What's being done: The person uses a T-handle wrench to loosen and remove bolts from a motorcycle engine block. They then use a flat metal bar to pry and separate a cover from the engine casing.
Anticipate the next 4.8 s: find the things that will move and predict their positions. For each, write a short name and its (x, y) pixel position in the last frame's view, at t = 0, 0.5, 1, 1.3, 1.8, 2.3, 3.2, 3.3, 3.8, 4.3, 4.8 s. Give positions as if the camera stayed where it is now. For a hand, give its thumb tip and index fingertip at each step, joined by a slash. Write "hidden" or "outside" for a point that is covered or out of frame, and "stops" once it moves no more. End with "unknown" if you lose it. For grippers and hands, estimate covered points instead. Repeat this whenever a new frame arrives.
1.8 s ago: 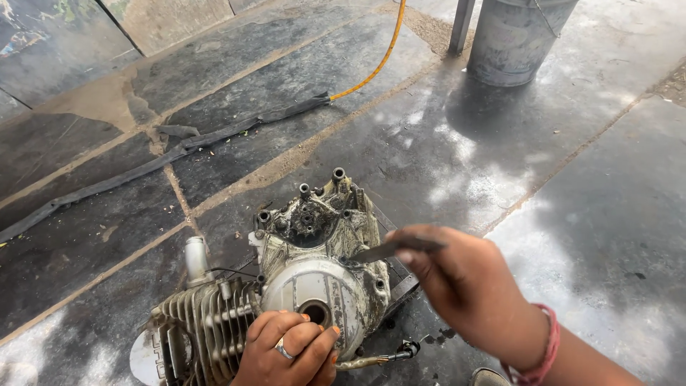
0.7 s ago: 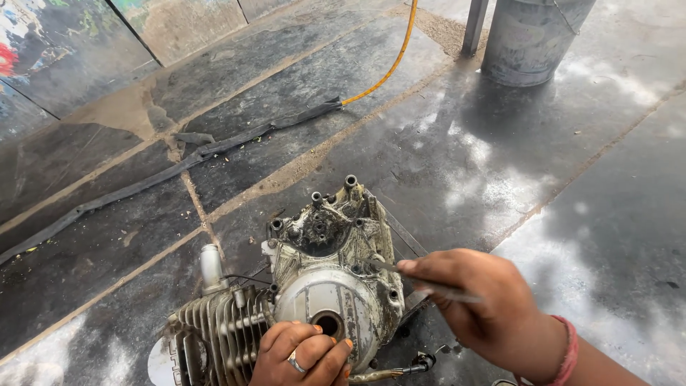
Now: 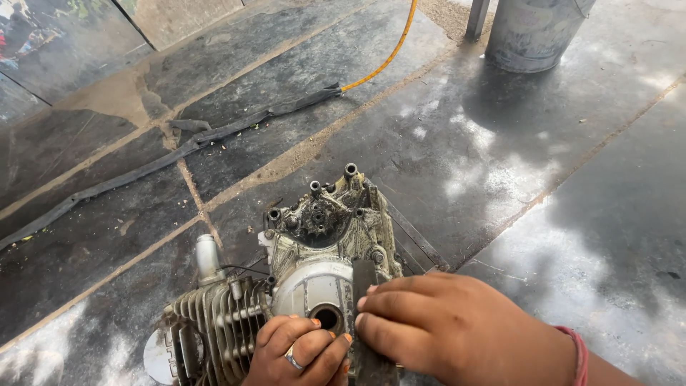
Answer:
flat dark metal bar: (368, 316) (406, 195) (396, 230) (389, 250) (393, 208) (363, 324) (437, 219) (460, 202) (477, 204) (501, 191) (480, 197)
motorcycle engine block: (298, 295) (295, 293) (296, 290) (298, 296) (293, 296) (293, 299) (285, 319) (286, 320) (293, 314) (286, 321) (288, 321)
left hand: (348, 357)/(347, 344) (343, 360)/(344, 344) (338, 354)/(338, 341) (343, 356)/(345, 341) (341, 361)/(342, 345) (338, 359)/(337, 339) (306, 337)/(288, 290) (315, 324)/(289, 269) (334, 355)/(311, 324) (325, 369)/(311, 355) (327, 367)/(314, 351)
right hand: (406, 330)/(370, 300) (413, 183)/(410, 186) (407, 239)/(400, 227) (393, 267)/(387, 250) (393, 212)/(389, 210) (397, 291)/(366, 289) (421, 239)/(420, 221) (442, 217)/(443, 202) (477, 212)/(477, 203) (502, 193)/(509, 187) (487, 196)/(494, 187)

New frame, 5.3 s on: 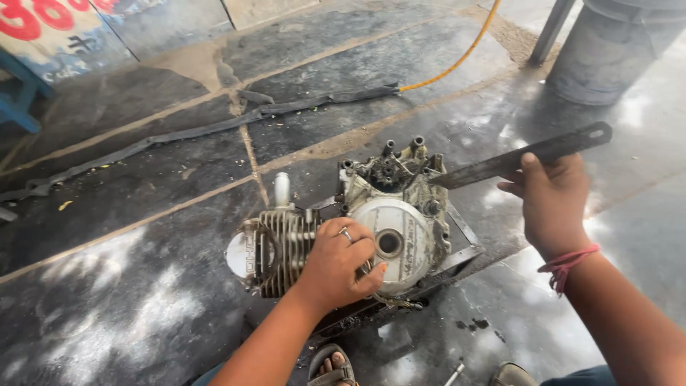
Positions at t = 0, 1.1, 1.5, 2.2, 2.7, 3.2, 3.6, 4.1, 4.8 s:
flat dark metal bar: (521, 158) (520, 149) (523, 150) (527, 155) (524, 153) (520, 149) (437, 165) (415, 191) (457, 177)
motorcycle engine block: (354, 229) (353, 227) (354, 228) (353, 229) (355, 228) (356, 230) (348, 233) (340, 235) (341, 233)
right hand: (526, 151)/(532, 144) (532, 153)/(538, 147) (530, 146)/(535, 141) (533, 150)/(540, 146) (529, 149)/(532, 144) (525, 148)/(529, 141) (437, 174)/(450, 164) (418, 203)/(416, 204) (441, 184)/(456, 181)

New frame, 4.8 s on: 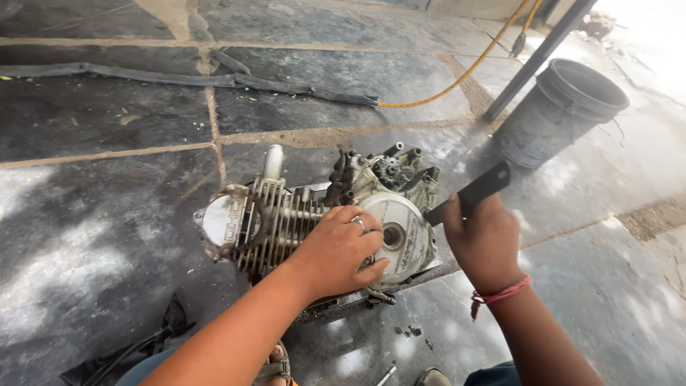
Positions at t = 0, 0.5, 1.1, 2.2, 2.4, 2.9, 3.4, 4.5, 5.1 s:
flat dark metal bar: (468, 195) (470, 158) (461, 162) (485, 236) (491, 245) (493, 247) (518, 232) (500, 194) (505, 222)
motorcycle engine block: (345, 220) (344, 222) (345, 221) (349, 220) (351, 214) (362, 211) (348, 212) stops
left hand: (384, 267)/(377, 246) (380, 264)/(374, 245) (381, 267)/(377, 244) (381, 270)/(378, 245) (382, 266)/(377, 245) (424, 244)/(423, 226) (431, 215)/(435, 204) (420, 207)/(419, 194) (428, 214)/(428, 206)
right hand: (453, 198)/(466, 198) (458, 163)/(473, 161) (450, 170)/(465, 165) (470, 234)/(461, 218) (473, 241)/(462, 225) (478, 248)/(465, 231) (491, 235)/(488, 221) (488, 193)/(478, 188) (494, 216)/(488, 209)

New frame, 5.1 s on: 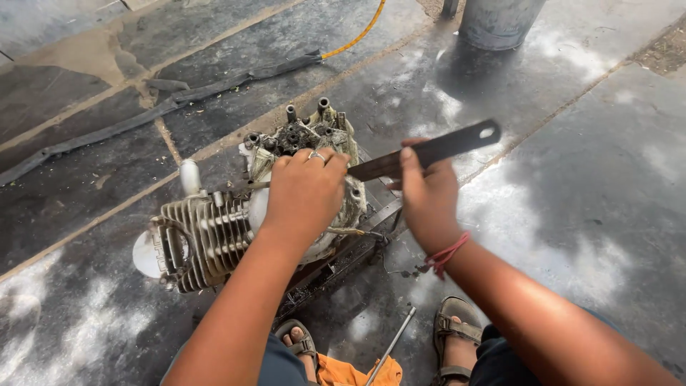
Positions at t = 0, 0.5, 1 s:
flat dark metal bar: (424, 152) (452, 150) (444, 158)
left hand: (340, 179)/(340, 169) (421, 184)/(422, 158) (410, 173)/(408, 157)
right hand: (407, 152)/(405, 145) (432, 147)/(431, 144) (444, 149)/(432, 149)

